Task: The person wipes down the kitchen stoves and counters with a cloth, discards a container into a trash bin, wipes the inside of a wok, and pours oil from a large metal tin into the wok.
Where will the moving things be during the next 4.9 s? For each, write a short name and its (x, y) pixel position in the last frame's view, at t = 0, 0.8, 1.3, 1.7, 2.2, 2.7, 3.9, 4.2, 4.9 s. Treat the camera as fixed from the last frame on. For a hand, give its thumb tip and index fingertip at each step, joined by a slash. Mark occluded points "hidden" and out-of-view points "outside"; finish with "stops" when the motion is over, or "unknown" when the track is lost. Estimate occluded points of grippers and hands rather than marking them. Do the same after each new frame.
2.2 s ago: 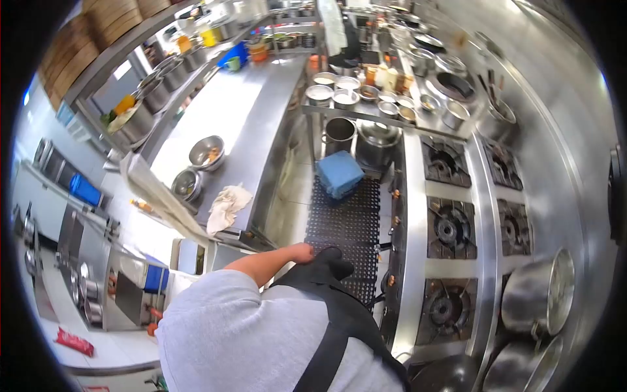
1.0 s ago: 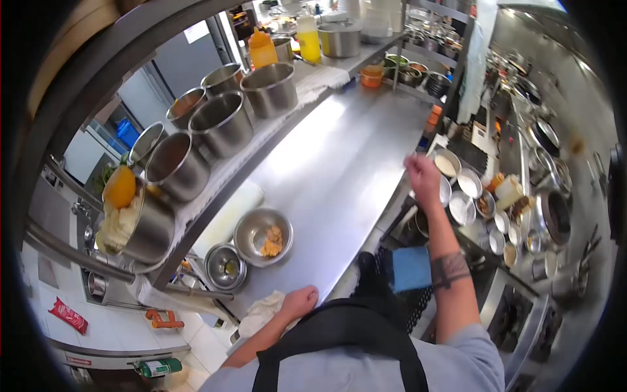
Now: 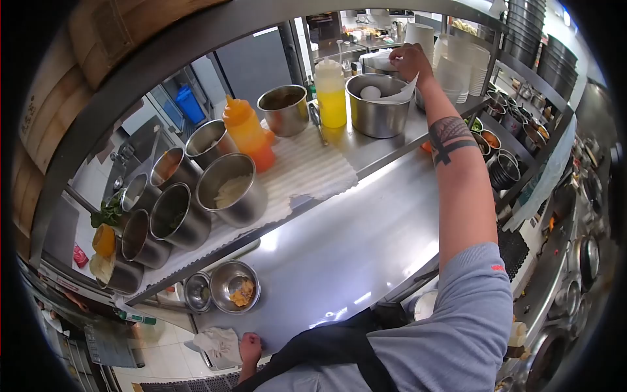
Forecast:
white paper towel: (400, 92) (416, 48) (358, 310) (305, 389) (287, 364) (312, 336) (297, 310) (307, 309) outside
white paper towel: hidden hidden hidden hidden hidden hidden (431, 64) (368, 270) hidden
left hand: (256, 337)/(255, 336) (256, 333)/(254, 332) (308, 344)/(317, 336) outside (269, 371)/(276, 367) (299, 340)/(302, 332) (288, 318)/(289, 311) (293, 322)/(296, 314) outside
right hand: (392, 62)/(392, 58) (440, 34)/(442, 29) (352, 321)/(369, 306) outside (317, 376)/(330, 369) (453, 127)/(454, 122) (454, 53)/(458, 51) (385, 291)/(386, 286) outside

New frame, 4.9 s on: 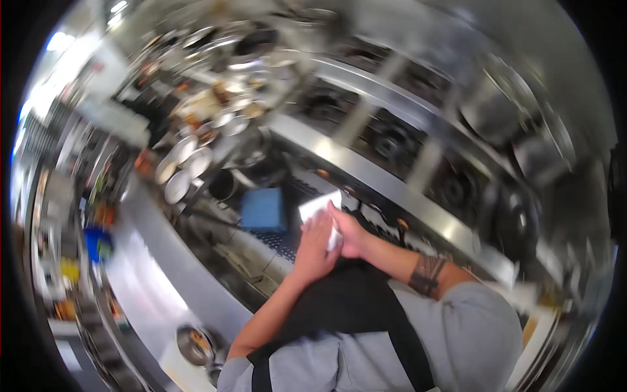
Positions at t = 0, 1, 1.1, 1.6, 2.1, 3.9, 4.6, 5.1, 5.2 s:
white paper towel: (321, 212) (506, 242) (519, 239) (513, 243) (500, 204) (528, 257) (544, 223) (463, 140) (429, 118)
black two-handled wok: (513, 221) (539, 211) (540, 210) (541, 207) (536, 208) (526, 223) (511, 222) (406, 144) (373, 124)
left hand: (338, 245)/(333, 219) (499, 235)/(503, 240) (499, 232)/(503, 236) (501, 225)/(505, 229) (498, 225)/(501, 229) (496, 232)/(497, 232) (492, 211)/(492, 217) (350, 130)/(349, 129) (316, 113)/(316, 111)
right hand: (331, 204)/(313, 216) (505, 244)/(502, 236) (512, 242)/(511, 233) (513, 245)/(511, 234) (500, 208)/(502, 198) (528, 264)/(524, 260) (541, 224)/(539, 222) (465, 147)/(462, 144) (435, 125)/(433, 123)

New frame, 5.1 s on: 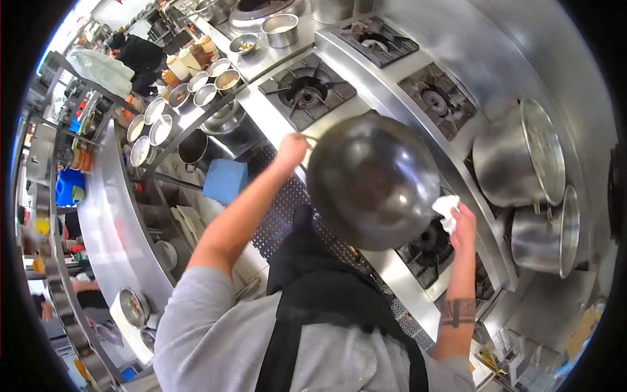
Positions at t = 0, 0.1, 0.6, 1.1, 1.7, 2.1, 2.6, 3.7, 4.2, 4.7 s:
white paper towel: (447, 211) (422, 173) (371, 86) (371, 89) (347, 221) (327, 268) hidden (252, 340) (252, 340) hidden
black two-handled wok: (372, 182) (343, 145) (301, 77) stops
left hand: (306, 143)/(309, 139) (275, 108)/(280, 104) (249, 63)/(250, 60) (246, 63)/(248, 63) (320, 227)/(321, 209) (317, 305)/(326, 292) (272, 372)/(276, 372) (251, 387)/(237, 383) (286, 366)/(286, 363) (228, 322)/(228, 316)
right hand: (453, 207)/(452, 200) (425, 166)/(425, 161) (367, 74)/(367, 73) (365, 78)/(367, 76) (350, 212)/(343, 209) (333, 287)/(317, 295) (376, 316)/(379, 315) (386, 341)/(385, 337) (366, 301)/(368, 301) (303, 264)/(307, 266)

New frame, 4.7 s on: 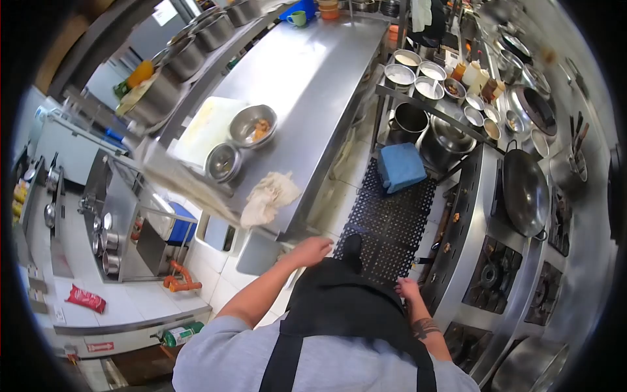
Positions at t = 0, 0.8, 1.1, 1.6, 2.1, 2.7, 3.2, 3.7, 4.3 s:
blue cloth: (402, 166) (402, 165) (398, 157) (392, 181) (387, 164) (389, 160) (405, 158) (410, 167) (391, 137)
left hand: (329, 248)/(331, 242) (353, 138)/(357, 136) (351, 137)/(355, 133) (347, 138)/(352, 133) (349, 134)/(353, 131) (371, 171)/(373, 165) (399, 154)/(403, 135) (378, 182)/(382, 176) (325, 104)/(354, 107)
right hand: (399, 278)/(397, 282) (421, 172)/(430, 173) (406, 178)/(407, 177) (399, 161)/(400, 159) (396, 170)/(387, 160) (406, 138)/(399, 129) (420, 136)/(406, 118) (444, 136)/(436, 115) (458, 142)/(448, 140)

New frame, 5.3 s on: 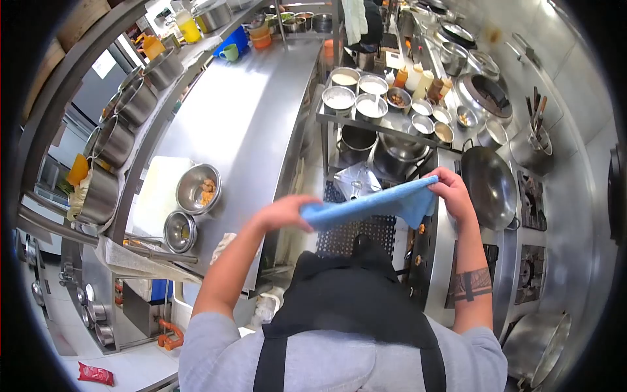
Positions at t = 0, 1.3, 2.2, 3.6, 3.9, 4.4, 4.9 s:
blue cloth: (372, 204) (280, 216) (278, 211) hidden hidden hidden hidden
large blue metal oil tin: (358, 183) (358, 183) (355, 184) (417, 168) (453, 153) (460, 156) (467, 148)
left hand: (309, 228)/(318, 206) (281, 224)/(269, 229) (316, 236)/(307, 234) (368, 185)/(374, 193) (377, 153)/(382, 162) (395, 111)/(398, 125) (408, 94)/(404, 105)
right hand: (430, 187)/(429, 183) (367, 240)/(366, 241) (360, 182)/(357, 183) (439, 139)/(441, 141) (487, 132)/(488, 132) (492, 139)/(491, 146) (500, 144)/(495, 150)

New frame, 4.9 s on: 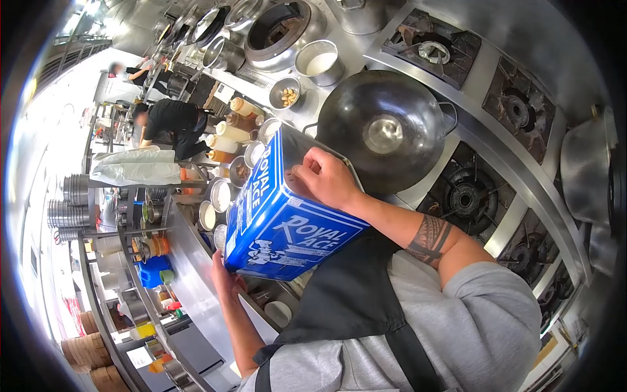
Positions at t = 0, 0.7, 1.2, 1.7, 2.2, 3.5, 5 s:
large blue metal oil tin: (292, 208) (290, 202) (291, 200) (293, 200) (287, 203) (283, 199) (281, 187)
left hand: (217, 250)/(228, 255) (204, 238)/(216, 243) (204, 236)/(213, 240) (201, 234)/(211, 238) (195, 236)/(205, 239) (177, 227)/(194, 238) (164, 212)/(175, 235)
right hand: (296, 171)/(307, 171) (308, 162)/(319, 166) (315, 160)/(324, 166) (321, 159)/(328, 167) (319, 164)/(327, 171) (329, 158)/(331, 166) (339, 154)/(335, 158)

